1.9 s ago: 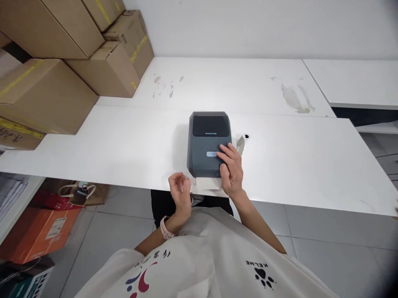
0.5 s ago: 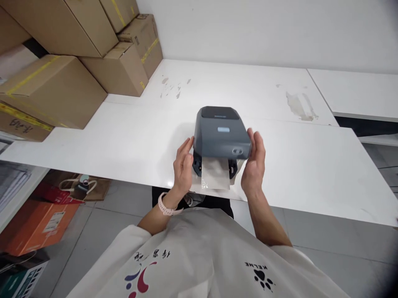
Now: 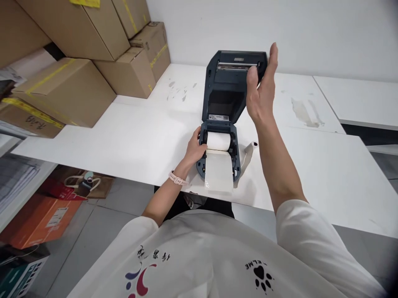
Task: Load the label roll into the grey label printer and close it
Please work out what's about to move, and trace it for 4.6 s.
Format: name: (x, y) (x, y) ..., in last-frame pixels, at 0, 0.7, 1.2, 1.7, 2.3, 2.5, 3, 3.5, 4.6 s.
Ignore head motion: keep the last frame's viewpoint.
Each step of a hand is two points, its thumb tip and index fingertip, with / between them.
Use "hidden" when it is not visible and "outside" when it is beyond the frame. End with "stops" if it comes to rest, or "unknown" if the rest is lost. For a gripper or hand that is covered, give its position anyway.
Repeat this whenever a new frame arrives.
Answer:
wide white label roll: (218, 141) (217, 141) (217, 140) (260, 127) (253, 124) stops
small narrow label roll: (254, 146) (254, 146) (254, 146) (254, 146) (254, 146) (254, 147) (220, 136) (217, 147) (218, 149)
left hand: (206, 147)/(202, 126) (205, 148)/(203, 127) (206, 148)/(202, 127) (205, 148)/(204, 127) (205, 148)/(203, 127) (205, 149)/(203, 127) (205, 149)/(203, 127) (210, 145)/(202, 127) (215, 146)/(201, 128)
right hand: (252, 73)/(277, 32) (212, 149)/(209, 134) (212, 148)/(212, 133) (258, 127)/(261, 99) (254, 127)/(264, 112) (256, 149)/(255, 139) (220, 140)/(215, 133) (218, 168)/(213, 161) (216, 177)/(215, 176)

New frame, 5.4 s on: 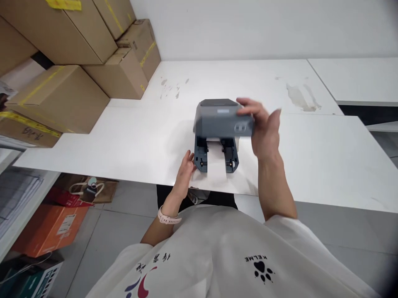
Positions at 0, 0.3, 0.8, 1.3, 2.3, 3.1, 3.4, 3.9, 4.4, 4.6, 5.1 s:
grey label printer: (220, 131) (217, 141) (218, 141) (217, 141) (216, 113) stops
wide white label roll: (246, 112) (246, 112) (246, 112) (246, 112) (246, 112) (246, 112) (246, 112) (248, 112) (220, 121) (214, 128) (214, 135)
small narrow label roll: (214, 144) (214, 144) (214, 144) (214, 144) (214, 144) (250, 139) (255, 133) stops
left hand: (190, 160)/(190, 149) (209, 151)/(193, 134) (199, 166)/(194, 162) (209, 176)/(210, 191) (208, 139)/(197, 117) (201, 142)/(194, 119) stops
right hand: (276, 107)/(232, 110) (228, 151)/(233, 131) (230, 151)/(228, 139) (220, 158)/(217, 150) (233, 66)/(264, 9) (249, 147)/(237, 136) (254, 138)/(250, 130) (243, 118)/(245, 104) (221, 126)/(217, 112) (208, 141)/(204, 128) (207, 170)/(201, 155)

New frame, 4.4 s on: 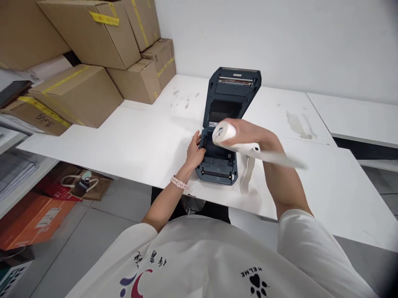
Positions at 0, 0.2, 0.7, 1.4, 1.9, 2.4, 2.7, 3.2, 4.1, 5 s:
grey label printer: (221, 123) (221, 122) (221, 125) (222, 125) (221, 126) (221, 143) (220, 153) stops
wide white label roll: (225, 134) (218, 140) (217, 146) stops
left hand: (204, 151)/(199, 130) (204, 151)/(199, 130) (204, 150)/(201, 130) (205, 149)/(202, 131) (211, 175)/(197, 157) (203, 175)/(193, 158) (206, 161)/(193, 146) (211, 164)/(204, 153) (198, 179)/(196, 190) (196, 163)/(194, 151)
right hand: (226, 139)/(224, 126) (211, 151)/(209, 139) (208, 178)/(203, 163) (203, 181)/(202, 164) (263, 99)/(264, 85) unknown

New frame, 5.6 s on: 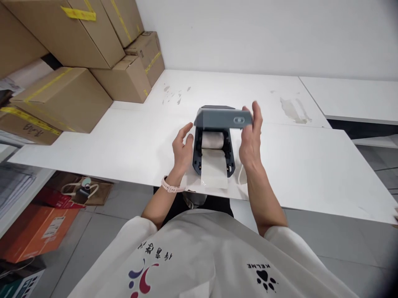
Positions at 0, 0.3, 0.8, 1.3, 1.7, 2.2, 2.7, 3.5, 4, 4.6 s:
grey label printer: (217, 135) (216, 121) (216, 118) (215, 120) (215, 120) (216, 120) (216, 119) (215, 119) (215, 119) (216, 125)
wide white label roll: (213, 141) (213, 141) (212, 141) (252, 116) (244, 123) stops
small narrow label roll: (251, 141) (251, 141) (251, 141) (251, 141) (251, 141) (251, 142) (210, 143) stops
left hand: (192, 136)/(193, 125) (202, 147)/(197, 127) (200, 148)/(197, 127) (200, 148)/(197, 128) (200, 147)/(196, 128) (200, 147)/(197, 128) (200, 148)/(197, 128) (207, 144)/(197, 127) (210, 148)/(193, 132) (199, 165)/(192, 154)
right hand: (246, 129)/(260, 101) (238, 80)/(260, 48) (207, 149)/(204, 134) (245, 128)/(245, 105) (240, 128)/(244, 114) (248, 147)/(242, 140) (210, 144)/(204, 139) (213, 171)/(206, 163) (222, 166)/(217, 161) (267, 84)/(238, 81)

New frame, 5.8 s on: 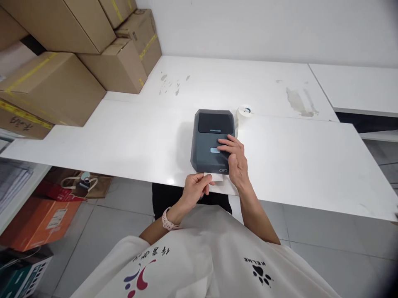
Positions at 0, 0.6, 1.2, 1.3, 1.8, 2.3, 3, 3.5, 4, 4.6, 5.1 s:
grey label printer: (214, 142) (214, 142) (216, 113) stops
wide white label roll: (244, 115) (244, 115) (244, 115) (244, 115) (244, 115) (244, 115) (244, 115) (246, 116) (231, 124) (212, 134) (213, 136)
small narrow label roll: (212, 140) (212, 140) (212, 140) (212, 140) (210, 140) (259, 137) (256, 137) (253, 139) stops
left hand: (214, 174)/(212, 188) (175, 158)/(182, 163) (206, 140)/(197, 118) (205, 141)/(197, 118) (199, 142)/(196, 119) stops
right hand: (231, 155)/(217, 149) (218, 172)/(229, 143) (282, 7)/(259, 11) (276, 20)/(270, 4) (208, 142)/(204, 141) (258, 141)/(254, 133) (250, 142)/(246, 138) (249, 125)/(253, 107) unknown

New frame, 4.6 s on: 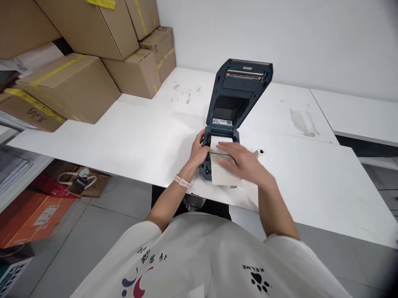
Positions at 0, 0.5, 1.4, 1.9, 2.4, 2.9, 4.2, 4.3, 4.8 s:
grey label printer: (225, 122) (227, 123) (230, 125) (227, 151) (227, 151) (226, 152) (229, 152) (230, 148) (226, 124)
left hand: (209, 150)/(207, 128) (209, 149)/(208, 128) (219, 173)/(201, 154) (210, 159)/(197, 143) (214, 160)/(204, 146) (218, 184)/(216, 198) (203, 163)/(203, 146) (205, 149)/(206, 133) (211, 151)/(206, 130)
right hand: (218, 160)/(213, 146) (208, 177)/(204, 161) (293, 70)/(264, 65) (238, 168)/(232, 162) (239, 168)/(237, 157) (236, 169)/(229, 159) (247, 174)/(257, 155) (254, 161)/(265, 140) (249, 99)/(259, 80)

